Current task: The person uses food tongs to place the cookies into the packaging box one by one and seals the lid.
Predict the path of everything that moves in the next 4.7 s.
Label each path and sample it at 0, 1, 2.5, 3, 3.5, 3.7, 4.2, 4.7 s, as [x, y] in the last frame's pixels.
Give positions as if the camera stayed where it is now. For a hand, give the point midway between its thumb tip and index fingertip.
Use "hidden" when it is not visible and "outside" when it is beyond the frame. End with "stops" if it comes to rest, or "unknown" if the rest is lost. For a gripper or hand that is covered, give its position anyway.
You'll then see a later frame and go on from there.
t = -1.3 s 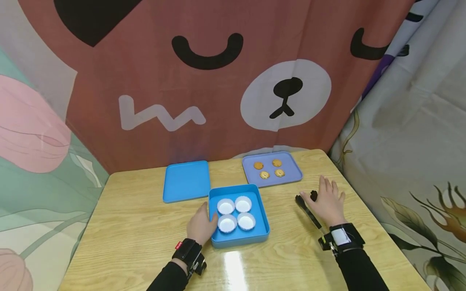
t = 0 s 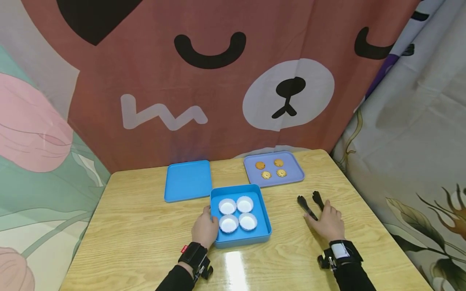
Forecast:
black-tipped food tongs: [319, 215] [319, 214] [303, 181] [294, 175] [292, 175] stops
right hand: [320, 209] [319, 212] [305, 183] [298, 177] [295, 179] [293, 178] stops

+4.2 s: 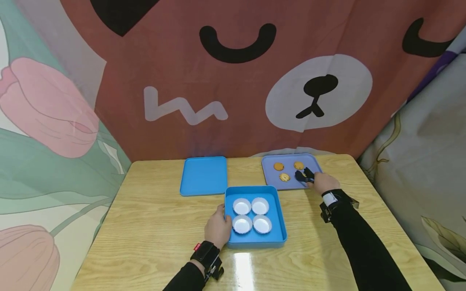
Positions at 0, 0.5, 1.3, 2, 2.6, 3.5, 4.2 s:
black-tipped food tongs: [312, 180] [312, 179] [292, 189] [282, 210] [280, 211] [300, 194] [312, 175]
pale yellow cookie: [303, 175] [302, 172] [272, 179] [261, 201] [261, 205] [261, 209] [261, 209]
right hand: [315, 184] [314, 181] [289, 189] [277, 209] [276, 210] [303, 195] [316, 177]

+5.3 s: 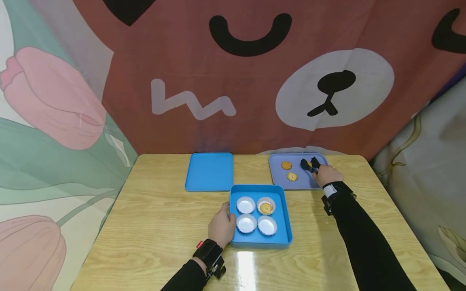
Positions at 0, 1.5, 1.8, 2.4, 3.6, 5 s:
black-tipped food tongs: [315, 170] [312, 183] [305, 194] [298, 223] [293, 236] [305, 218]
golden brown cookie: [309, 164] [291, 168] [284, 179] [272, 208] [267, 224] [267, 227]
right hand: [320, 176] [312, 182] [307, 194] [298, 222] [292, 235] [301, 214]

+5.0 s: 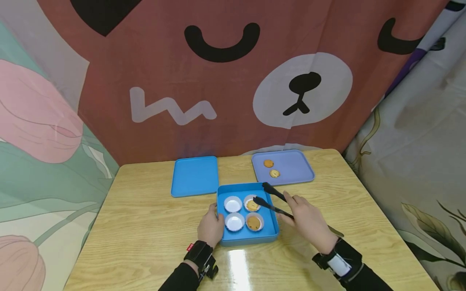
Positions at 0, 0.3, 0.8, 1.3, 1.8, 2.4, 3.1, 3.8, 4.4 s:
black-tipped food tongs: [287, 209] [293, 192] [296, 172] [295, 170] [291, 173] [286, 177] [285, 177] [286, 176] [284, 172]
pale yellow cookie: [275, 173] [275, 173] [275, 173] [275, 173] [275, 173] [275, 173] [276, 171] [276, 169] [270, 162]
right hand: [283, 205] [291, 190] [296, 171] [296, 168] [292, 172] [290, 178] [289, 181] [289, 180] [285, 172]

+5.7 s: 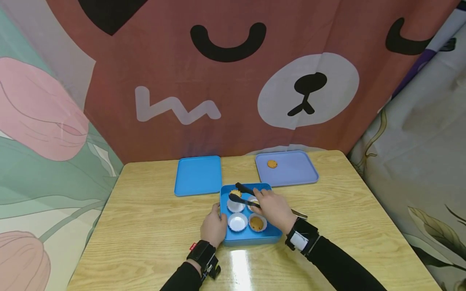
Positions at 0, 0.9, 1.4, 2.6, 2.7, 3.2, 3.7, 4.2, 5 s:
black-tipped food tongs: [257, 200] [255, 208] [260, 206] [288, 174] [288, 173] [285, 168] stops
pale yellow cookie: [236, 193] [237, 205] stops
right hand: [254, 201] [253, 208] [257, 205] [289, 173] stops

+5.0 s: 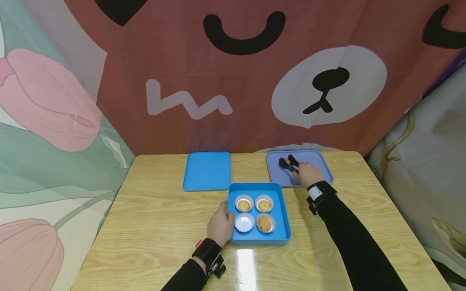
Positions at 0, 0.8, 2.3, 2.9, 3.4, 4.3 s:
black-tipped food tongs: [295, 167] [296, 168] [271, 210] [269, 225] [269, 227] [274, 223]
golden brown cookie: [288, 162] [283, 159] [247, 198] [244, 217] [244, 223] [244, 225]
right hand: [299, 174] [298, 172] [270, 210] [266, 225] [267, 227] [270, 220]

